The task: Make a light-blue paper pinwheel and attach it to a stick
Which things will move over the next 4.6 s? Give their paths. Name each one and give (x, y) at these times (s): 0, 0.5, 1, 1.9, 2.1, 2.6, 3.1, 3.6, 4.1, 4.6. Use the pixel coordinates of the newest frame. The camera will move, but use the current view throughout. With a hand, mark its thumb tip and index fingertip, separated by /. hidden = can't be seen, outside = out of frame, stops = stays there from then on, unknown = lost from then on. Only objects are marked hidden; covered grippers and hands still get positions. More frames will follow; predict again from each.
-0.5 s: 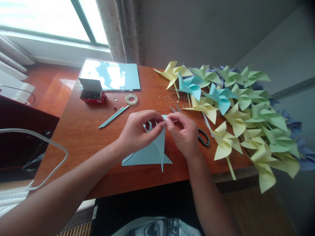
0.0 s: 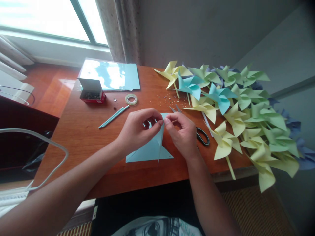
black-and-white handled scissors: (196, 129) (186, 127) (189, 124) (178, 133) (178, 133) (178, 133) (191, 107) (186, 111) (180, 117) (182, 121)
right hand: (166, 119)/(164, 123) (190, 140)/(192, 127) (188, 138)/(190, 125) (179, 148)/(182, 129) (180, 147)/(183, 129) (182, 146)/(184, 130) (202, 110)/(184, 115) (193, 117)/(182, 118) (180, 129)/(185, 118) (186, 131)/(186, 121)

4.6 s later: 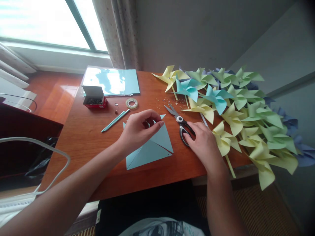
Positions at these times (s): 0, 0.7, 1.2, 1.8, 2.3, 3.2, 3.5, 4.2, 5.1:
light-blue paper square with diagonal cuts: (150, 142) (151, 143) (152, 144) (158, 133) (164, 125) (162, 130) (159, 130) (150, 143) (149, 144)
black-and-white handled scissors: (181, 122) (196, 132) stops
left hand: (164, 124)/(161, 125) (163, 124)/(163, 123) (165, 122)/(163, 125) (161, 118)/(161, 122) (156, 114)/(155, 109) (154, 112)/(151, 109) (152, 110)/(146, 110) (160, 123)/(159, 123) (161, 124)/(162, 125)
right hand: (186, 132)/(185, 122) (164, 123)/(164, 123) (165, 125)/(166, 125) (178, 118)/(179, 119) (189, 116)/(189, 117) (182, 118)/(183, 118) (181, 117)/(182, 117) (163, 113)/(162, 114) (163, 119)/(162, 119)

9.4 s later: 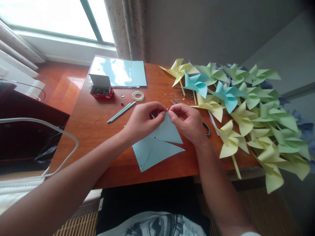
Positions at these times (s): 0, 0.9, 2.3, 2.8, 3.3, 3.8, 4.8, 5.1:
light-blue paper square with diagonal cuts: (156, 138) (155, 136) (156, 132) (156, 132) (155, 135) (156, 135) (153, 131) (157, 131)
left hand: (167, 114)/(168, 116) (167, 113)/(166, 115) (164, 109)/(162, 111) (166, 109)/(165, 112) (168, 113)/(168, 115) (170, 114)/(169, 116) (161, 109)/(161, 111) (169, 110)/(166, 112)
right hand: (168, 113)/(169, 115) (169, 113)/(169, 113) (167, 114)/(160, 108) (170, 111)/(165, 110) (168, 111)/(167, 111) (169, 110)/(168, 112) (166, 118)/(160, 108) (168, 109)/(166, 115)

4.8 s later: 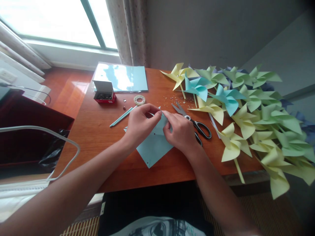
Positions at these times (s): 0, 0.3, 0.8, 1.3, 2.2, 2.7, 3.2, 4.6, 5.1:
light-blue paper square with diagonal cuts: (155, 135) (159, 134) (158, 136) (156, 137) (158, 138) (160, 139) (159, 139) (161, 139) (160, 141)
left hand: (162, 114)/(162, 115) (170, 114)/(167, 116) (171, 114)/(169, 115) (171, 116)/(169, 117) (172, 117)/(172, 117) (171, 117)/(171, 118) (171, 117)/(170, 120) stops
right hand: (167, 122)/(161, 112) (169, 114)/(167, 119) (168, 115)/(168, 120) (167, 116)/(169, 121) (171, 113)/(172, 116) (170, 113)/(171, 114) (170, 114)/(171, 116) stops

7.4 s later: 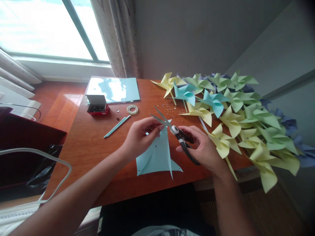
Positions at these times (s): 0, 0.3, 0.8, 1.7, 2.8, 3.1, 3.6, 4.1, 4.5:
light-blue paper square with diagonal cuts: (156, 147) (155, 148) (154, 149) (154, 151) (154, 150) (154, 150) (158, 152) stops
black-and-white handled scissors: (176, 132) (176, 134) (177, 135) (181, 127) (176, 128) (176, 128) (174, 126) stops
right hand: (176, 148)/(178, 128) (177, 150)/(179, 130) (179, 149)/(180, 131) (181, 141)/(183, 127) (183, 137)/(182, 127) (183, 137)/(182, 127) (171, 132)/(167, 133) (168, 133)/(167, 134) (168, 133)/(167, 135)

